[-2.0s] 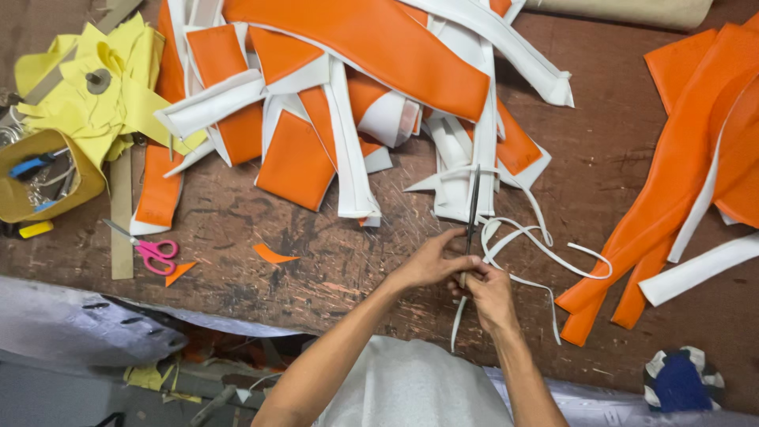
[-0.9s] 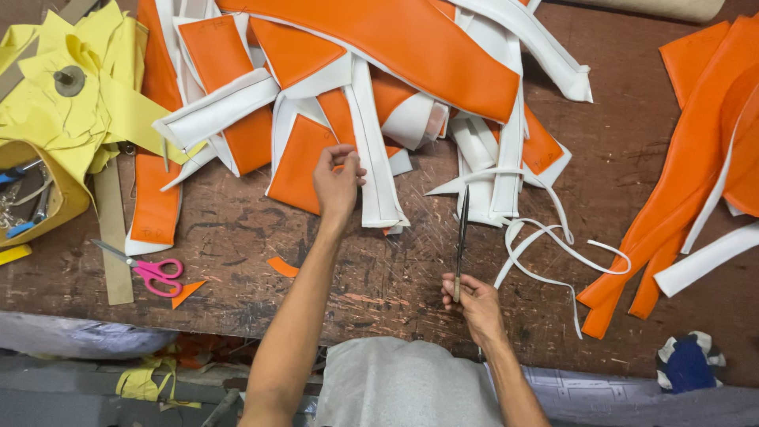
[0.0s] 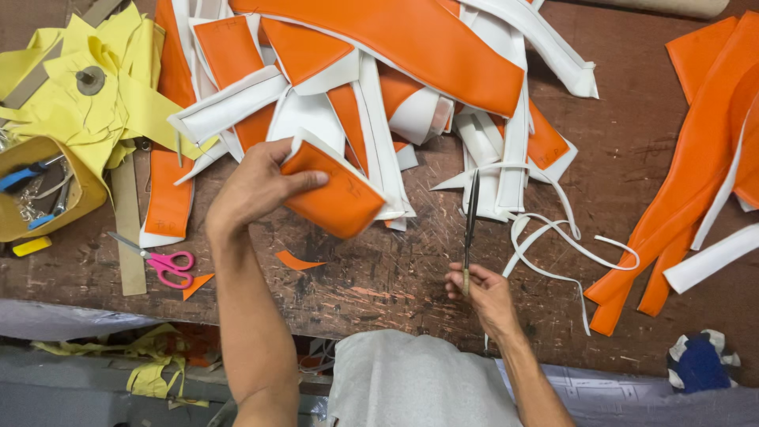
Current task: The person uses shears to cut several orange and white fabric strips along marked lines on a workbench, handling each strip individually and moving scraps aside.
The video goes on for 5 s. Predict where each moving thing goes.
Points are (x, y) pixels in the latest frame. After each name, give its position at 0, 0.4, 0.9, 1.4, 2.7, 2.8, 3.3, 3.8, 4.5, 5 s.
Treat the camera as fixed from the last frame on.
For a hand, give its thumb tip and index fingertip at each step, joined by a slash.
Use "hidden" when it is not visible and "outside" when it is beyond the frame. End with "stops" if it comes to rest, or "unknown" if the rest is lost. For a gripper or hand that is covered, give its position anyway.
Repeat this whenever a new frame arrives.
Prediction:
large dark metal shears: (470, 235) (507, 229) (569, 259) (581, 235) (534, 308) (529, 313) (521, 313) (512, 316) stops
curved orange strip with white backing: (318, 160) (369, 182) (416, 218) (406, 250) (406, 222) (407, 224) (416, 219) stops
left hand: (324, 176)/(321, 151) (452, 275)/(464, 241) (355, 131)/(324, 102) (318, 99)/(304, 72) (505, 282)/(519, 269) (503, 282)/(516, 269) (499, 288)/(504, 278) (505, 295)/(515, 283) stops
right hand: (457, 277)/(452, 267) (475, 296)/(467, 263) (513, 320)/(522, 287) (527, 286)/(532, 267) (543, 339)/(522, 343) (541, 344)/(519, 351) (529, 342)/(507, 351) (514, 344)/(495, 350) (507, 340)/(493, 344) (505, 343)/(492, 344)

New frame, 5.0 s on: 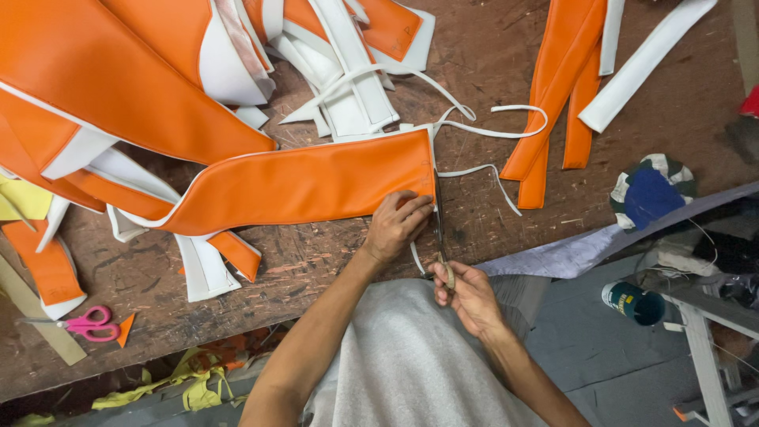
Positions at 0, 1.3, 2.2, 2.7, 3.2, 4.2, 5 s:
large dark metal shears: (440, 237) (445, 216) (480, 134) (541, 108) (491, 77) (431, 193) (425, 215)
curved orange strip with white backing: (285, 186) (280, 206) (288, 194) (281, 197) outside (272, 51) (284, 65)
left hand: (425, 220)/(430, 205) (427, 254)/(435, 237) (400, 242)/(392, 231) (150, 202)/(157, 179) outside (389, 198)/(389, 181) (385, 203)/(388, 187)
right hand: (441, 268)/(430, 272) (445, 249)/(441, 251) (456, 179)/(462, 170) (522, 181)/(525, 166) (460, 160)/(456, 127) (447, 218)/(435, 227) (443, 245)/(434, 256)

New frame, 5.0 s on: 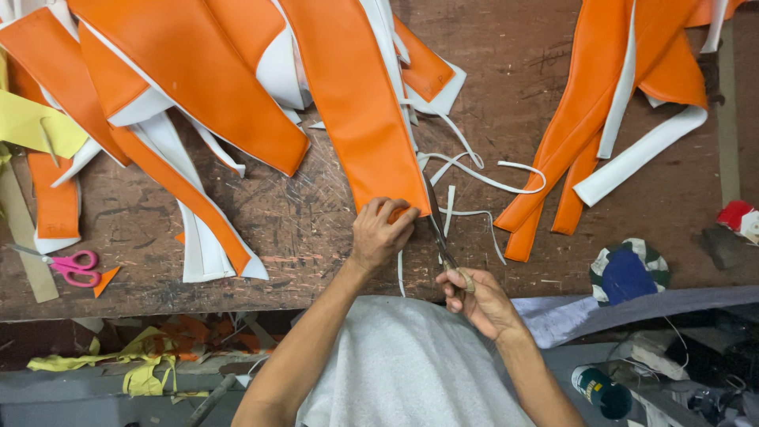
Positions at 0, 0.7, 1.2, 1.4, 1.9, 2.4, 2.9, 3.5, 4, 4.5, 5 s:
large dark metal shears: (441, 242) (443, 242) (443, 239) (444, 239) (445, 236) (449, 228) (450, 227) (453, 219) (455, 210) (453, 211) (451, 204)
curved orange strip with white backing: (353, 85) (353, 90) (356, 90) (360, 93) (368, 95) (372, 98) (379, 100) (384, 103) (390, 104) (390, 108) (388, 116)
left hand: (409, 223)/(416, 208) (414, 223)/(417, 208) (428, 234)/(427, 221) (428, 240)/(429, 227) (428, 254)/(428, 240) (426, 253)/(431, 234) (426, 261)/(431, 247) (431, 261)/(429, 251) (439, 256)/(424, 226) (424, 260)/(433, 218) (418, 274)/(433, 235)
right hand: (454, 272)/(442, 282) (453, 280)/(443, 284) (450, 271)/(440, 277) (450, 270)/(441, 274) (449, 269)/(442, 270) (454, 262)/(447, 263) (454, 261)/(449, 262) (456, 251)/(452, 251) (458, 246)/(452, 247) (455, 242)/(450, 243) (455, 239)/(451, 239)

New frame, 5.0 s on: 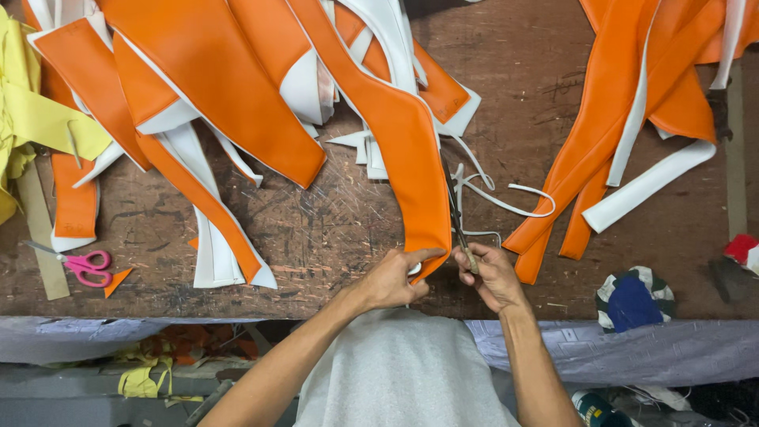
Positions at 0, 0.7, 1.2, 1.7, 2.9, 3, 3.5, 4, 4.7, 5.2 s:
large dark metal shears: (457, 221) (460, 222) (463, 221) (461, 220) (459, 237) (461, 239) (462, 230) (467, 230) (482, 236) (483, 238)
curved orange strip with white backing: (401, 134) (407, 148) (410, 157) (407, 163) (418, 188) (417, 191) (420, 193) (419, 192) (417, 203) (427, 210)
left hand: (422, 286)/(439, 249) (419, 299)/(442, 267) (422, 302)/(448, 274) (421, 308)/(449, 284) (416, 190)/(419, 180) (416, 193)/(419, 183) (421, 204)/(422, 192) (421, 206)/(423, 194) (417, 220)/(421, 204) (428, 234)/(430, 215)
right hand: (459, 255)/(455, 255) (463, 257)/(459, 256) (463, 252)/(461, 251) (464, 250)/(461, 250) (466, 277)/(461, 274) (468, 277)/(461, 276) (470, 265)/(464, 267) (481, 268)/(474, 271) (500, 279)/(495, 278) (503, 277)/(496, 280)

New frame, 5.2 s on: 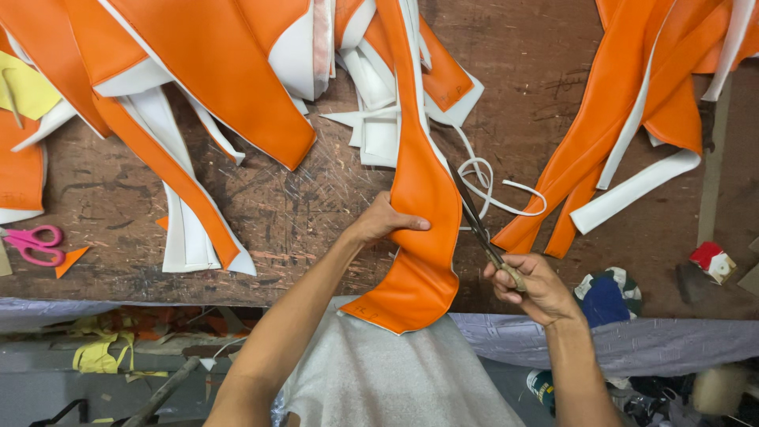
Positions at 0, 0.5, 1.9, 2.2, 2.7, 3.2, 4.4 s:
large dark metal shears: (482, 232) (487, 239) (473, 243) (474, 244) (474, 243) (469, 244) (466, 225)
curved orange strip with white backing: (425, 199) (429, 201) (425, 194) (432, 201) (433, 198) (430, 198) (440, 193)
left hand: (425, 226)/(427, 204) (427, 231)/(429, 209) (429, 184)/(420, 159) (437, 201)/(433, 170) (438, 205)/(435, 171) (438, 174)/(444, 127) (446, 182)/(439, 107)
right hand: (500, 275)/(491, 275) (505, 281)/(497, 280) (494, 297)/(476, 292) (493, 295)/(477, 290) (490, 297)/(478, 292) (478, 303)/(471, 288) (480, 267)/(457, 253)

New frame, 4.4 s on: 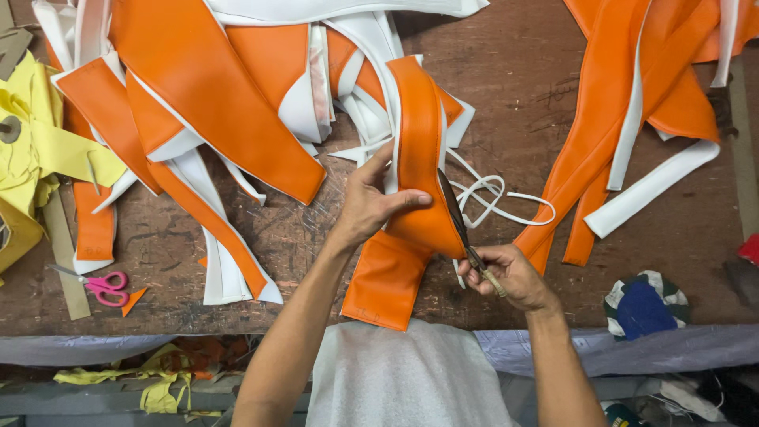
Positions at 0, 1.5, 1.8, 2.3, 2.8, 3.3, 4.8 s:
large dark metal shears: (466, 242) (449, 248) (450, 249) (451, 243) (454, 241) stops
curved orange strip with white backing: (425, 211) (403, 208) (408, 208) (414, 212) (416, 216) (415, 214) (415, 207)
left hand: (427, 200)/(414, 138) (406, 194)/(412, 143) (413, 195)/(409, 157) (420, 199)/(414, 164) (424, 203)/(419, 165) (422, 209)/(415, 159) (427, 199)/(424, 162)
right hand: (481, 280)/(463, 270) (461, 301)/(456, 289) (459, 304)/(453, 290) (457, 297)/(450, 284) (463, 298)/(454, 285) (465, 302)/(457, 289) (463, 300)/(449, 281)

